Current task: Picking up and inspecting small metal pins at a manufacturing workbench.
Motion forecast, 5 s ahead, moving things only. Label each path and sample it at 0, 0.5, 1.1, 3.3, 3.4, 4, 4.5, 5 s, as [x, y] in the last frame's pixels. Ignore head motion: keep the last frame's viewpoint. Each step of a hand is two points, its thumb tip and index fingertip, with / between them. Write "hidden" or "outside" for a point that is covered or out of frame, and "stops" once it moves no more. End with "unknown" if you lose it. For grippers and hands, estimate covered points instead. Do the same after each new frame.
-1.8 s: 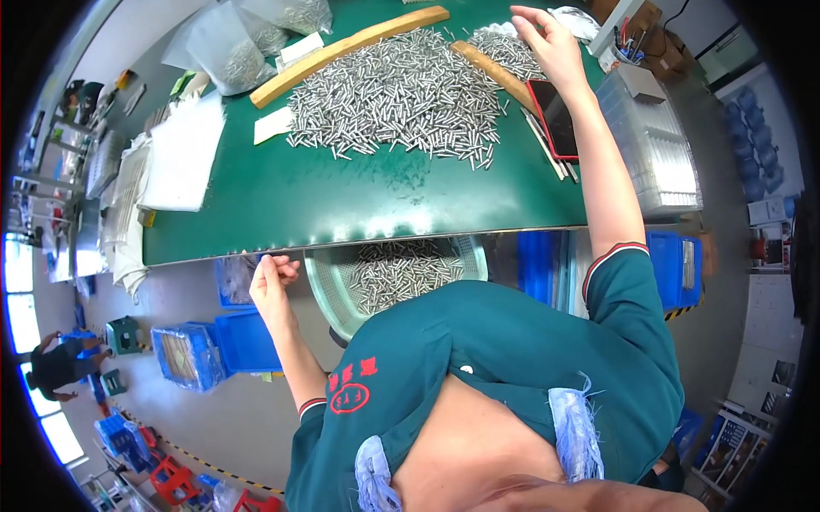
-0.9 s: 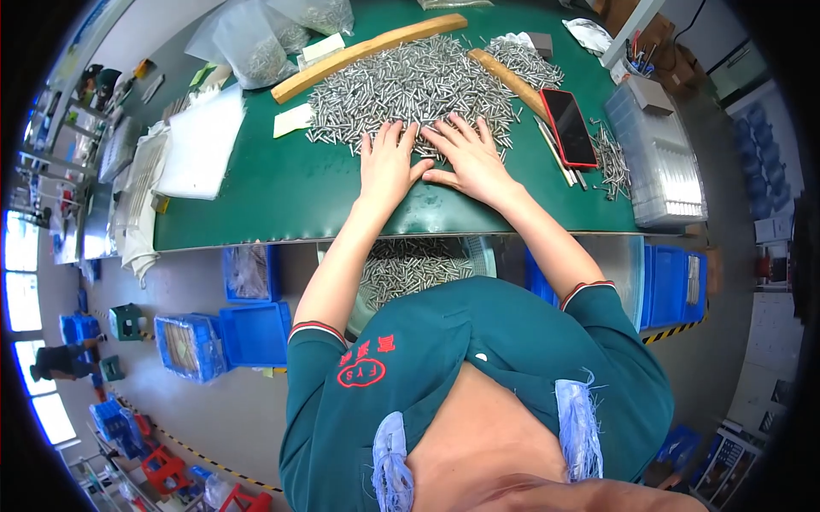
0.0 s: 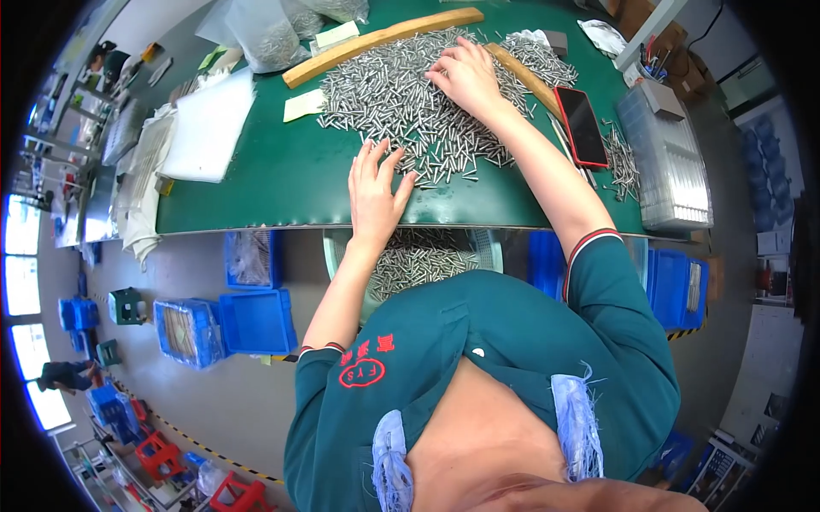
small metal pin: hidden hidden hidden hidden hidden [447, 197] [570, 148] hidden
left hand: [412, 175]/[399, 153] [405, 172]/[395, 153] [349, 160]/[346, 151] [331, 123]/[326, 120] [326, 130]/[320, 126] [438, 204]/[434, 196] [395, 188]/[390, 173] [348, 177]/[345, 172]
right hand: [429, 79]/[435, 72] [428, 71]/[433, 68] [443, 175]/[435, 170] [478, 185]/[476, 179] [478, 185]/[476, 179] [456, 201]/[461, 193] [576, 153]/[581, 150] [574, 156]/[578, 150]

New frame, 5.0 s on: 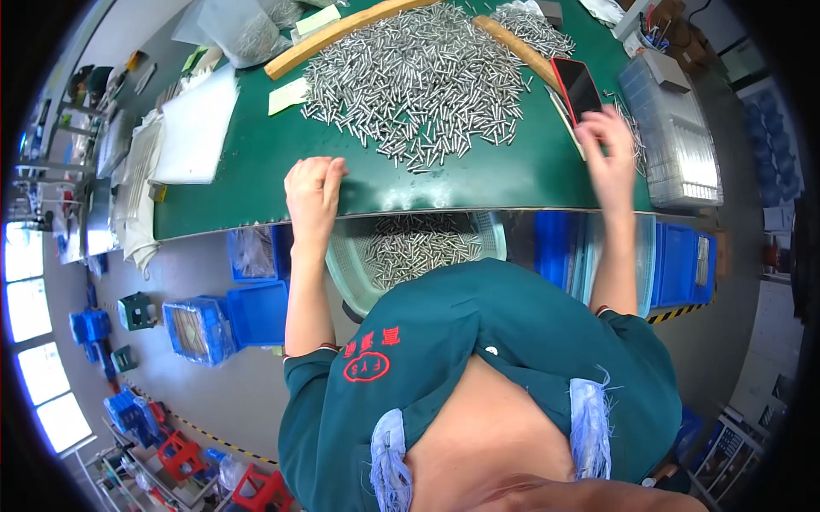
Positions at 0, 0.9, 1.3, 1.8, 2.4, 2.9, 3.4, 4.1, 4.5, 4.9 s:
small bunch of metal pins: hidden hidden [424, 171] [432, 178] [435, 187] [430, 191] [444, 213] [444, 209] [443, 210] [443, 217]
left hand: [341, 165]/[338, 159] [414, 187]/[410, 171] [414, 183]/[413, 171] [420, 185]/[412, 169] [424, 198]/[421, 186] [419, 215]/[419, 205] [438, 211]/[456, 217] [443, 217]/[457, 218] [441, 218]/[454, 219] [445, 226]/[446, 221]
right hand: [579, 134]/[584, 127] [459, 174]/[456, 164] [452, 168]/[451, 155] [447, 194]/[450, 181] [447, 197]/[445, 184] [433, 197]/[433, 183] [454, 218]/[448, 207] [455, 215]/[451, 203] [454, 216]/[449, 204] [451, 206]/[443, 206]

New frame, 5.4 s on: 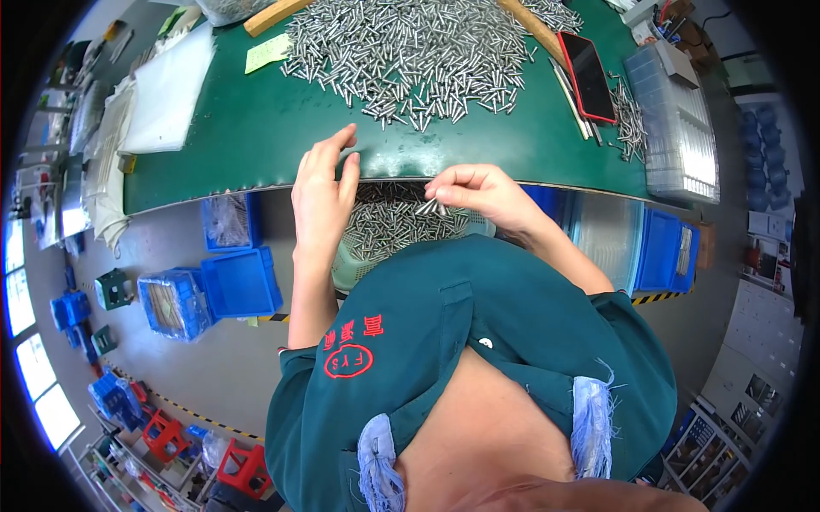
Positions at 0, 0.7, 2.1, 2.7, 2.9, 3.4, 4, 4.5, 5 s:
small bunch of metal pins: hidden hidden [433, 146] [431, 156] [434, 154] [430, 157] [435, 183] [435, 181] [428, 180]
left hand: [355, 153]/[353, 131] [416, 146]/[412, 135] [422, 140]/[417, 132] [422, 166]/[419, 149] [420, 168]/[417, 150] [415, 169]/[414, 154] [424, 179]/[445, 187] [432, 190]/[448, 193] [429, 188]/[443, 183]
right hand: [437, 190]/[425, 192] [445, 139]/[442, 126] [449, 143]/[446, 132] [446, 163]/[440, 149] [443, 167]/[441, 146] [434, 170]/[433, 146] [444, 188]/[435, 173] [446, 187]/[438, 171] [445, 191]/[441, 178]

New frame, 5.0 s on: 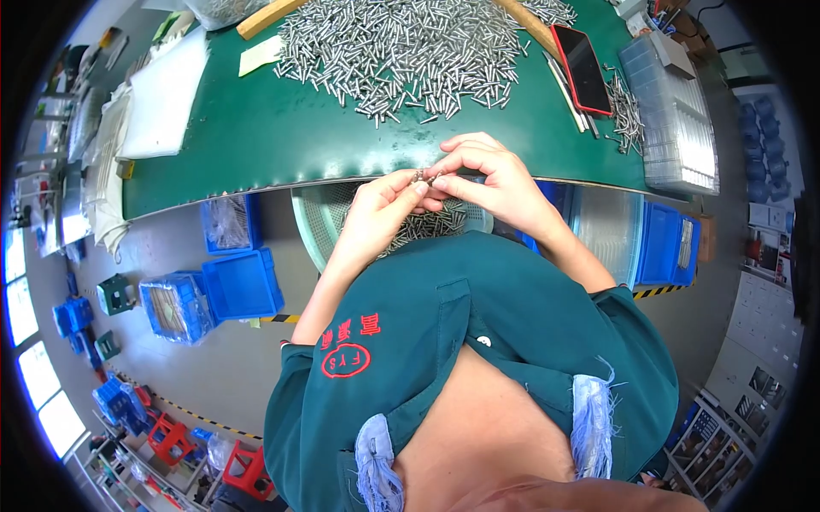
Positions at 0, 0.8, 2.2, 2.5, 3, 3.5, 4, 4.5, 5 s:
left hand: [424, 184]/[438, 180] [423, 187]/[435, 189] [428, 125]/[435, 111] [409, 142]/[415, 127] [398, 151]/[399, 135] [395, 148]/[397, 132] [403, 151]/[401, 135] [403, 150]/[408, 144] [423, 179]/[433, 159]
right hand: [440, 187]/[436, 174] [431, 185]/[430, 176] [455, 124]/[458, 116] [433, 140]/[443, 132] [405, 153]/[418, 138] [432, 153]/[431, 139] [428, 162]/[424, 140] [434, 163]/[431, 137] [446, 160]/[436, 135]

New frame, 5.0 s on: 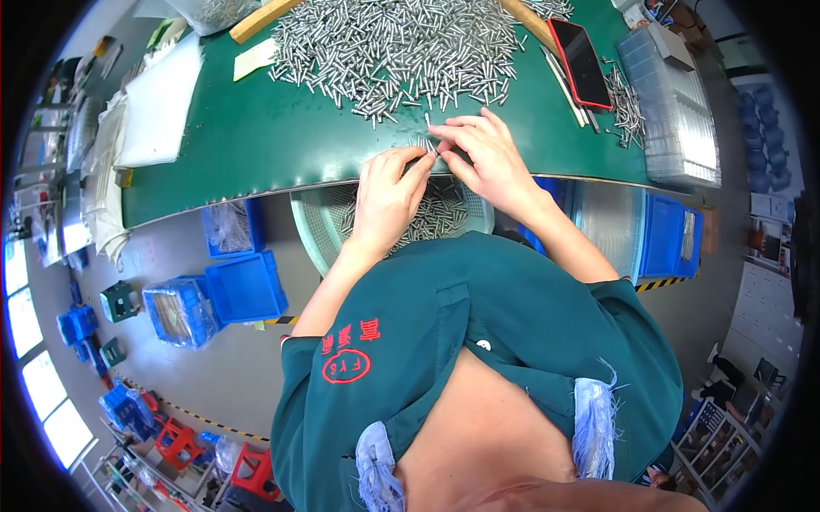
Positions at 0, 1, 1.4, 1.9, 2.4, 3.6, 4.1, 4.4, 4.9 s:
small bunch of metal pins: [424, 145] [426, 144] [429, 140] [423, 141] [421, 143] [430, 173] [429, 178] [428, 178] [445, 160]
left hand: [423, 177]/[432, 158] [415, 168]/[415, 154] [417, 166]/[420, 146] [409, 161]/[413, 142] [407, 155]/[407, 145] [422, 175]/[443, 182] [425, 187]/[442, 187] [425, 187]/[440, 190] [416, 190]/[419, 178]
right hand: [445, 158]/[435, 133] [439, 155]/[436, 135] [506, 23]/[508, 8] [473, 89]/[468, 71] [451, 126]/[450, 117] [435, 186]/[427, 165] [442, 182]/[433, 165] [439, 183]/[433, 169] [445, 147]/[434, 157]

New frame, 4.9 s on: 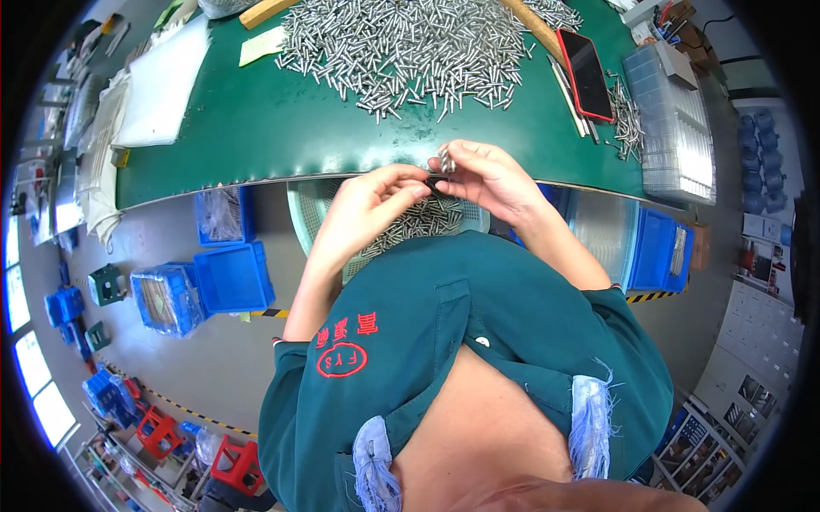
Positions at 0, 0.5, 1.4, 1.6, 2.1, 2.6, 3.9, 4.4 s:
small metal pin: hidden hidden hidden hidden [400, 128] [578, 80] hidden hidden
left hand: [415, 188]/[418, 176] [361, 151]/[364, 141] [391, 143]/[388, 123] [395, 142]/[394, 131] [396, 150]/[391, 138] [390, 153]/[392, 132] [406, 139]/[400, 123] [391, 140]/[392, 122]
right hand: [448, 148]/[435, 157] [427, 188]/[420, 184] [425, 144]/[419, 125] [422, 140]/[421, 128] [415, 133]/[411, 123] [580, 88]/[588, 86] [429, 127]/[424, 115] [415, 147]/[415, 131]

